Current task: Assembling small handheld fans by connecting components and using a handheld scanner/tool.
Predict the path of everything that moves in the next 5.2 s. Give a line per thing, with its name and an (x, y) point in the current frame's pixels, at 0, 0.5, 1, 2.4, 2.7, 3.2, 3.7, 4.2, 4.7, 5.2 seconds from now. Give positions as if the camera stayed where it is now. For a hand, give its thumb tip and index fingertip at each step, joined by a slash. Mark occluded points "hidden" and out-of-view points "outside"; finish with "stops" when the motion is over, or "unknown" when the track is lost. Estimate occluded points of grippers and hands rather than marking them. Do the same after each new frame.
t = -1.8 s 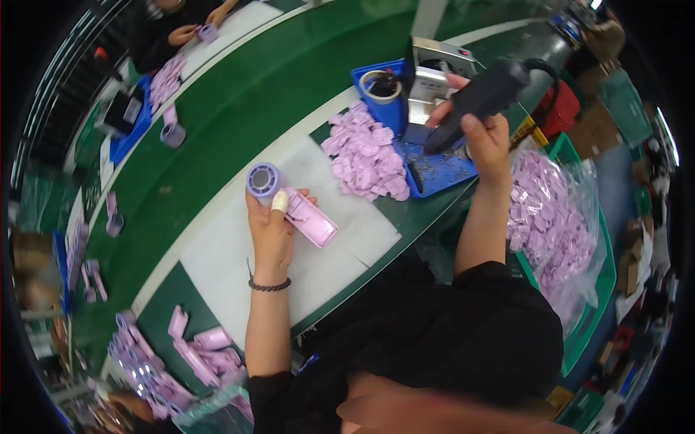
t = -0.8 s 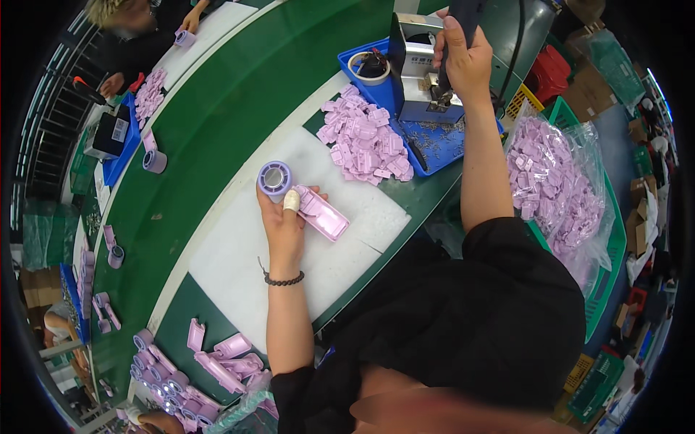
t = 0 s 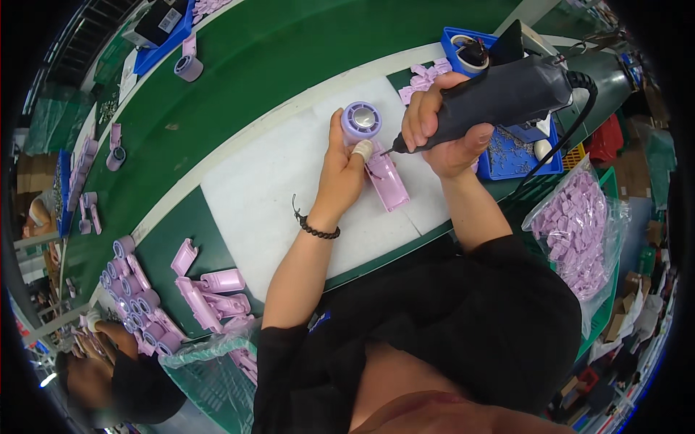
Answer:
black electric screwdriver: (489, 100) (469, 103) (447, 100) (579, 125) stops
pink handheld fan with purple head: (375, 155) (372, 157) (362, 158) (199, 81) stops
left hand: (365, 150)/(348, 113) (365, 150)/(345, 110) (363, 149)/(347, 108) (298, 126)/(305, 108) (309, 134)/(314, 118) (305, 140)/(307, 134) (297, 145)/(298, 134) (256, 136)/(264, 117) (213, 160)/(238, 117) (210, 161)/(231, 117)
right hand: (499, 135)/(432, 66) (462, 138)/(401, 84) (432, 153)/(386, 97) (276, 47)/(283, 33) (182, 80)/(181, 62) (200, 118)/(195, 117) (207, 92)/(200, 95) (270, 42)/(258, 40) (258, 41)/(232, 40) (231, 57)/(215, 65)

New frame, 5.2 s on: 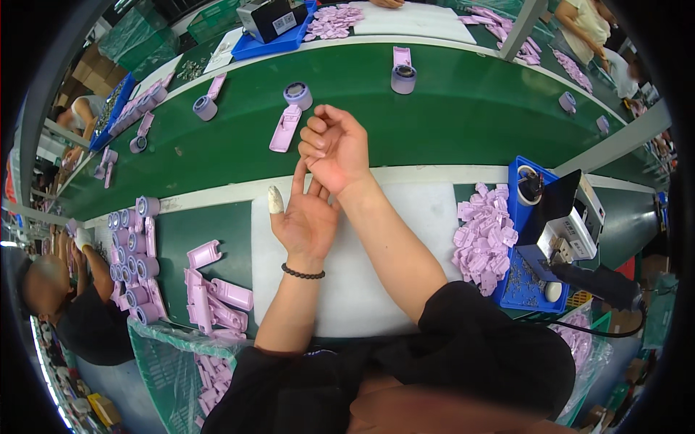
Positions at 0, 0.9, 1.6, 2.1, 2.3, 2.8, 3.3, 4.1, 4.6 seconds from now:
left hand: (272, 188)/(305, 156) (238, 177)/(245, 161) (253, 168)/(263, 168) (309, 170)/(310, 178) (304, 171)/(306, 177) (304, 172)/(303, 180) (296, 173)/(301, 180) (182, 226)/(185, 199) (175, 281)/(172, 265)
right hand: (334, 105)/(317, 105) (258, 275)/(260, 273) (256, 259)/(254, 262) (279, 296)/(280, 295) (274, 267)/(270, 263) (275, 429)/(273, 421) (264, 396)/(266, 391) (274, 370)/(270, 367) (277, 344)/(272, 341)

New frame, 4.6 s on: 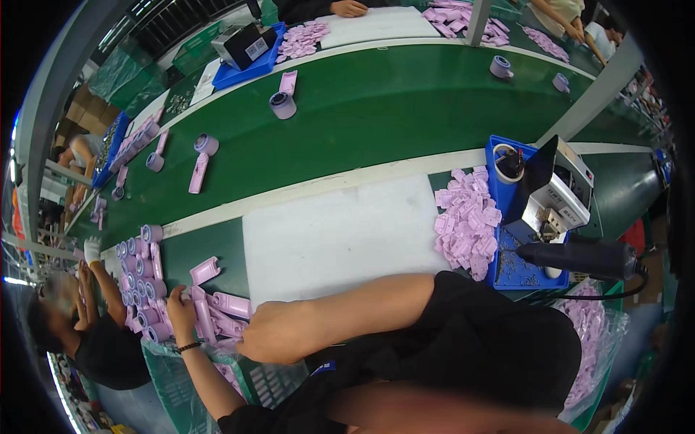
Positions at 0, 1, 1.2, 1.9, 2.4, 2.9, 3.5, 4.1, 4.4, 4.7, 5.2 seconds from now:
pink fan handle shell: (203, 315) (172, 288) (177, 288) (295, 253) (299, 275) (306, 252) (327, 284) (347, 277) (343, 277) (355, 284) (362, 288)
pink and purple fan head: (501, 67) (501, 67) (501, 67) (501, 67) (472, 66) (458, 60) (374, 119) (389, 220) (382, 223) (373, 243) (372, 250)
left hand: (185, 301)/(181, 287) (169, 295)/(157, 286) (170, 289)/(159, 278) (285, 272)/(272, 254) (309, 272)/(306, 259) (318, 253)/(310, 242) (332, 269)/(344, 260) (353, 274)/(361, 258) (347, 262)/(342, 247) (343, 276)/(343, 261) (335, 284)/(335, 271)
right hand: (276, 347)/(271, 344) (275, 326)/(269, 324) (273, 338)/(268, 336) (200, 79)/(188, 74) (473, 53)/(482, 39) (456, 56)/(462, 72) (357, 144)/(371, 113) (365, 264)/(373, 207) (367, 259)/(376, 209) (370, 269)/(366, 235) (374, 271)/(384, 235)

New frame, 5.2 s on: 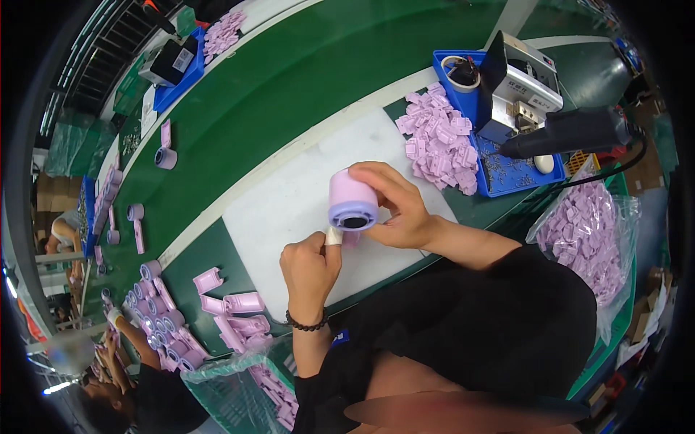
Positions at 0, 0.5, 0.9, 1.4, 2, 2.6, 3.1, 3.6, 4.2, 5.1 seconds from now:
black electric screwdriver: (568, 133) (568, 133) (568, 133) (568, 133) (568, 133) (568, 133) (568, 133) (570, 124) (608, 133) (509, 153)
pink fan handle shell: (350, 238) (358, 219) (363, 221) (356, 225) (369, 234) (368, 238) (370, 244) (384, 208) (371, 202) (382, 206)
pink and purple fan head: (353, 200) (347, 168) (333, 172) (304, 182) (361, 184) (359, 188) (355, 184) (368, 147) (355, 152) (349, 159)
small pink plastic cover: hidden hidden hidden hidden (400, 195) (362, 214) (360, 215) (371, 175) (360, 177) (370, 182)
left hand: (326, 245)/(323, 232) (346, 219)/(348, 194) (349, 220)/(349, 194) (340, 218)/(345, 196) (356, 233)/(363, 204) (360, 242)/(349, 198) (354, 234)/(328, 196) (367, 177)/(342, 136) (356, 172)/(339, 143) (356, 180)/(343, 148)
right hand: (355, 216)/(348, 175) (417, 176)/(423, 132) (432, 170)/(448, 145) (320, 189)/(308, 161) (400, 212)/(386, 186) (379, 211)/(364, 205) (374, 214)/(349, 194) (575, 155)/(588, 126) (606, 122)/(601, 96) (549, 178)/(489, 99)

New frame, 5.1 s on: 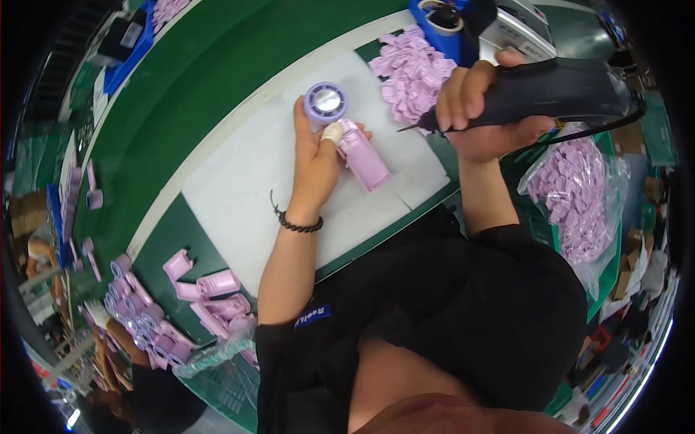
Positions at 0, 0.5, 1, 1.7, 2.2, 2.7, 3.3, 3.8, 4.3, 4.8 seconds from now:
black electric screwdriver: (532, 95) (464, 83) (416, 82) (586, 89) stops
pink fan handle shell: (363, 158) (342, 163) (338, 175) (307, 173) (168, 79) (108, 154) stops
pink and purple fan head: (325, 103) (301, 112) (299, 120) (240, 126) (142, 75) (103, 124) stops
small pink plastic cover: (346, 132) (352, 132) (352, 136) (327, 119) hidden hidden hidden hidden hidden hidden
pink and purple fan head: hidden hidden hidden outside outside outside (271, 70) (352, 169) (353, 165) (351, 123)
pink fan handle shell: (177, 264) (177, 264) (177, 264) (177, 264) (177, 264) (177, 264) (177, 264) (171, 277) (181, 216) (357, 184)
left hand: (330, 131)/(312, 97) (340, 130)/(312, 96) (335, 132)/(311, 96) (311, 121)/(279, 92) (253, 122)/(245, 110) (268, 107)/(267, 91) (280, 123)/(283, 100) (180, 255)/(166, 247) (193, 231)/(174, 220) (350, 206)/(347, 173)
right hand: (563, 129)/(495, 37) (499, 137)/(414, 51) (422, 133)/(343, 75) (374, 160)/(373, 162) (231, 56)/(231, 57) outside (287, 45)/(263, 51) (361, 190)/(343, 137) (360, 192)/(349, 134) (339, 170)/(344, 88)

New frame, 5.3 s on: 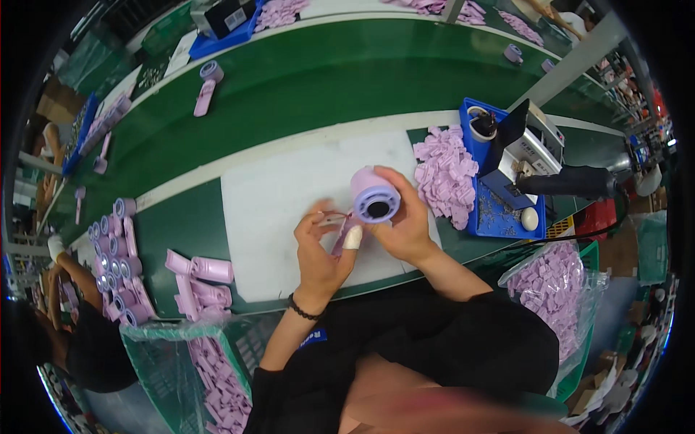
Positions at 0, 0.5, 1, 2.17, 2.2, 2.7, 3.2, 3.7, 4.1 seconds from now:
pink and purple fan head: (374, 195) (371, 208) (378, 186) (369, 170) stops
pink fan handle shell: (346, 234) (345, 239) (341, 238) (356, 222) (355, 223) (356, 223) (357, 223) (351, 228) (347, 229)
small pink plastic cover: hidden hidden hidden hidden hidden (413, 165) (400, 177) (362, 200) (346, 205)
left hand: (339, 221)/(333, 205) (342, 237)/(342, 223) (315, 236)/(314, 226) (343, 217)/(341, 179) (343, 217)/(342, 180) unknown
right hand: (361, 222)/(377, 170) (367, 224)/(372, 196) (349, 222)/(361, 173) (408, 190)/(409, 178) (407, 193)/(408, 182) (421, 176)/(416, 159) (403, 181)/(408, 173) (373, 207)/(370, 196) (365, 205)/(355, 199)

